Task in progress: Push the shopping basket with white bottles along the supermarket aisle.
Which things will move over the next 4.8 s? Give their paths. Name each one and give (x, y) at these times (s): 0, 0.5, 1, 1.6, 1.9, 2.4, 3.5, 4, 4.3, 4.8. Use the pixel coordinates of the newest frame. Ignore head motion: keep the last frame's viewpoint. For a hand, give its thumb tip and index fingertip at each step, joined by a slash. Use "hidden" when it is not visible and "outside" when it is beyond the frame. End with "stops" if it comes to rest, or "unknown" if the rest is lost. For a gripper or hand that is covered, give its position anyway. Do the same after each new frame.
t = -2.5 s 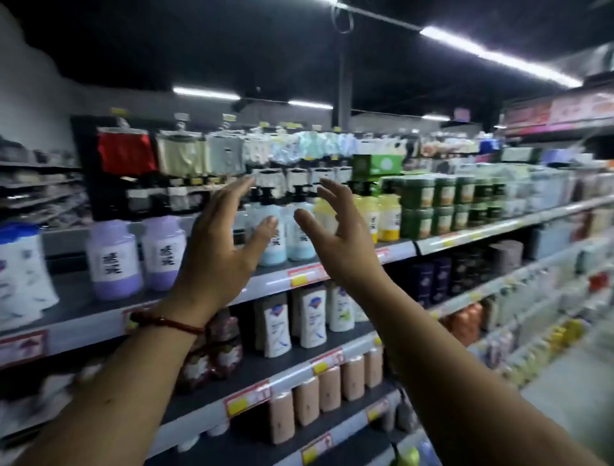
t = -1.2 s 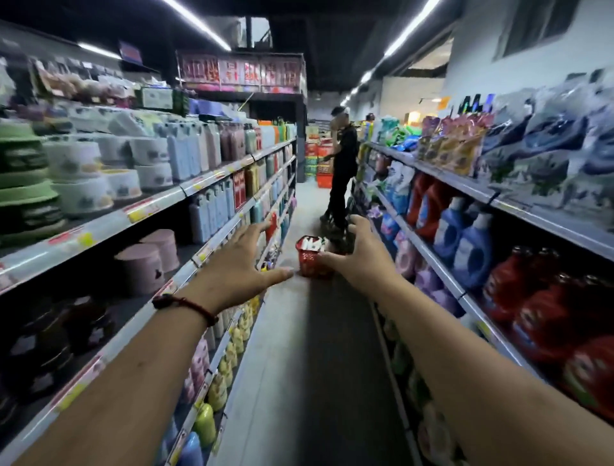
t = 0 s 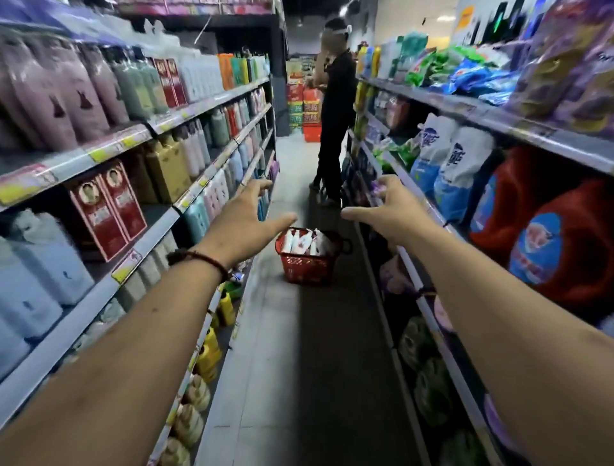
red shopping basket: (309, 258) (309, 258) (309, 258) (309, 258) (309, 258) (309, 258) (295, 253) (282, 241) (277, 255) (280, 349)
left hand: (296, 216)/(274, 184) (288, 182)/(280, 171) (304, 183)/(295, 181) (294, 188)/(290, 187) (290, 201)/(285, 203) (286, 239)/(278, 243) (265, 245)/(266, 246) (260, 247)/(259, 249) (273, 270)/(275, 285) (316, 380)/(328, 404)
right hand: (343, 207)/(377, 179) (328, 180)/(351, 176) (340, 189)/(355, 184) (324, 187)/(338, 189) (320, 199)/(333, 202) (327, 232)/(338, 234) (324, 230)/(326, 234) (301, 207)/(304, 211) (277, 211)/(279, 215) (261, 289)/(246, 295)

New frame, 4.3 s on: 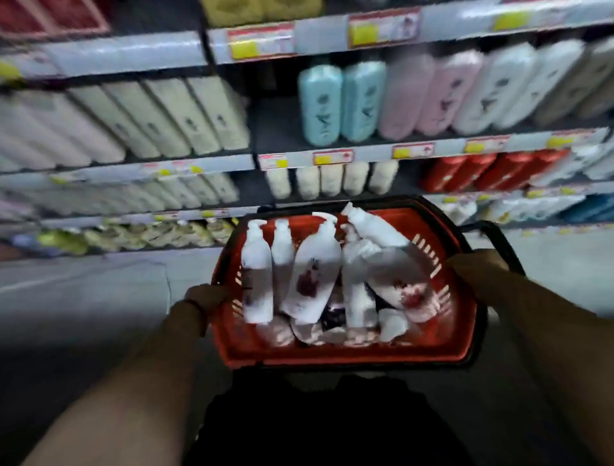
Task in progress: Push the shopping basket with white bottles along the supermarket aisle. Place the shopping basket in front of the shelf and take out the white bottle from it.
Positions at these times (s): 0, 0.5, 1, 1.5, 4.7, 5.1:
red shopping basket: (347, 285) (146, 320) outside outside outside outside
left hand: (243, 289)/(230, 297) (1, 388)/(8, 401) outside outside unknown
right hand: (438, 264)/(449, 271) (187, 275)/(222, 252) outside outside outside outside

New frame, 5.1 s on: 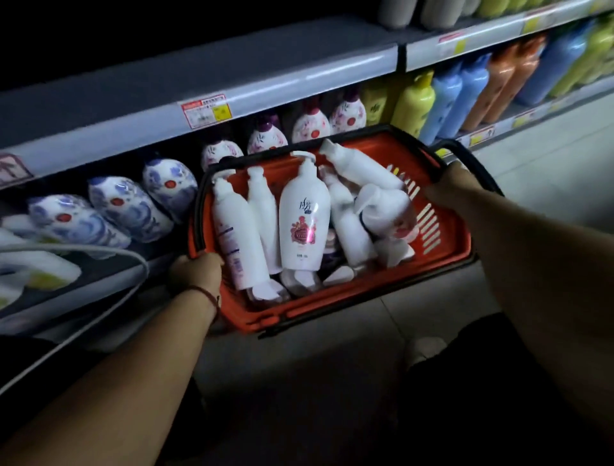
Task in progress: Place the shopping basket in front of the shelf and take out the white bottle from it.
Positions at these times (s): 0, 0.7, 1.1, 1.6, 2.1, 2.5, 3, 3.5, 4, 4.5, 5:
red shopping basket: (331, 229) (330, 226) (325, 217) (340, 212) (333, 212) (333, 217) (341, 214) stops
white pump bottle with pink label: (239, 234) (239, 234) (239, 234) (239, 234) (239, 234) (239, 234) (239, 234) (239, 234) (236, 230) (235, 215) (230, 212)
left hand: (223, 263)/(213, 262) (217, 254)/(220, 252) (217, 246)/(210, 247) (218, 254)/(214, 244) (222, 251)/(219, 247) (218, 252)/(204, 272) (118, 245)/(110, 256) (208, 210)/(210, 218) (239, 225)/(235, 226) (253, 226)/(219, 214) (239, 225)/(229, 208)
right hand: (425, 191)/(446, 176) (442, 243)/(453, 244) (440, 224)/(449, 224) (439, 222)/(451, 233) (439, 206)/(458, 217) (409, 231)/(423, 218) (253, 249)/(271, 242) (228, 236)/(256, 222) (220, 230)/(252, 221) (281, 254)/(253, 240) (255, 212)/(261, 217)

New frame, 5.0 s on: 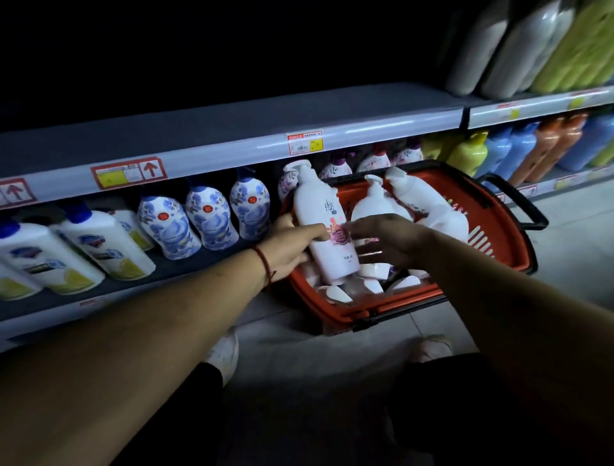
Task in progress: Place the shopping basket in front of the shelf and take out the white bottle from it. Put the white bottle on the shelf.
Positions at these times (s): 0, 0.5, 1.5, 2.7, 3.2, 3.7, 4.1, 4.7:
white pump bottle with pink label: (323, 226) (279, 163) (152, 128) outside outside outside outside outside
left hand: (330, 238)/(322, 223) (267, 186)/(267, 170) (135, 147)/(137, 136) outside outside outside outside outside
right hand: (345, 229)/(342, 235) (302, 182)/(293, 170) (177, 144)/(177, 131) outside outside outside outside outside

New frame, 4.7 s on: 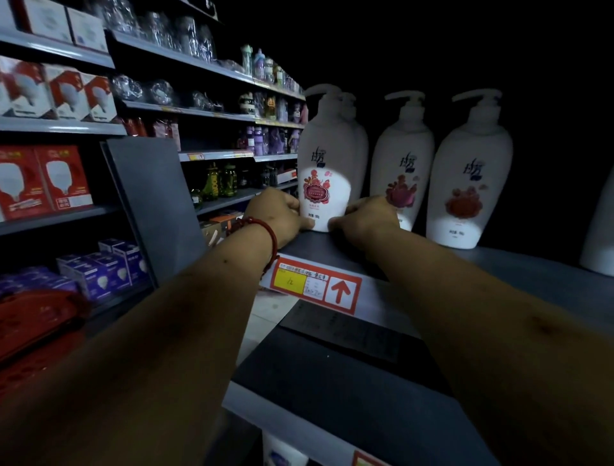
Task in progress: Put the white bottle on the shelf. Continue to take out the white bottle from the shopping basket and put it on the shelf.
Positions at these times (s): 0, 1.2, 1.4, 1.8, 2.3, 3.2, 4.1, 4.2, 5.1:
white pump bottle with pink label: hidden hidden hidden hidden hidden hidden outside outside (401, 177)

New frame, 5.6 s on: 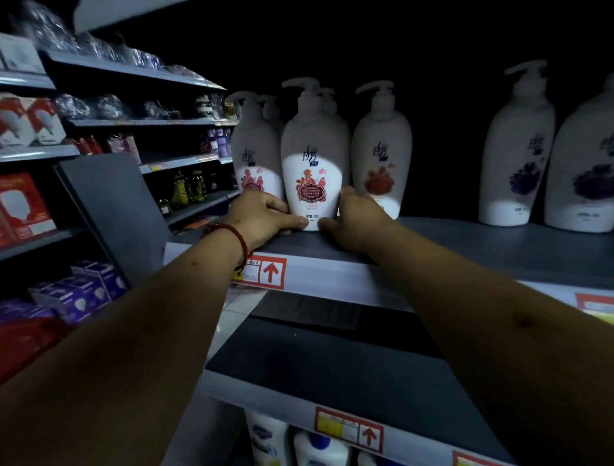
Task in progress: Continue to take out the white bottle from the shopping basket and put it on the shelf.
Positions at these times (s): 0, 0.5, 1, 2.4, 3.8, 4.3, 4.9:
left hand: (309, 225)/(296, 220) (305, 218)/(295, 219) (277, 179)/(278, 195) outside outside unknown
right hand: (320, 220)/(342, 200) (323, 228)/(325, 223) (330, 188)/(336, 173) outside outside unknown

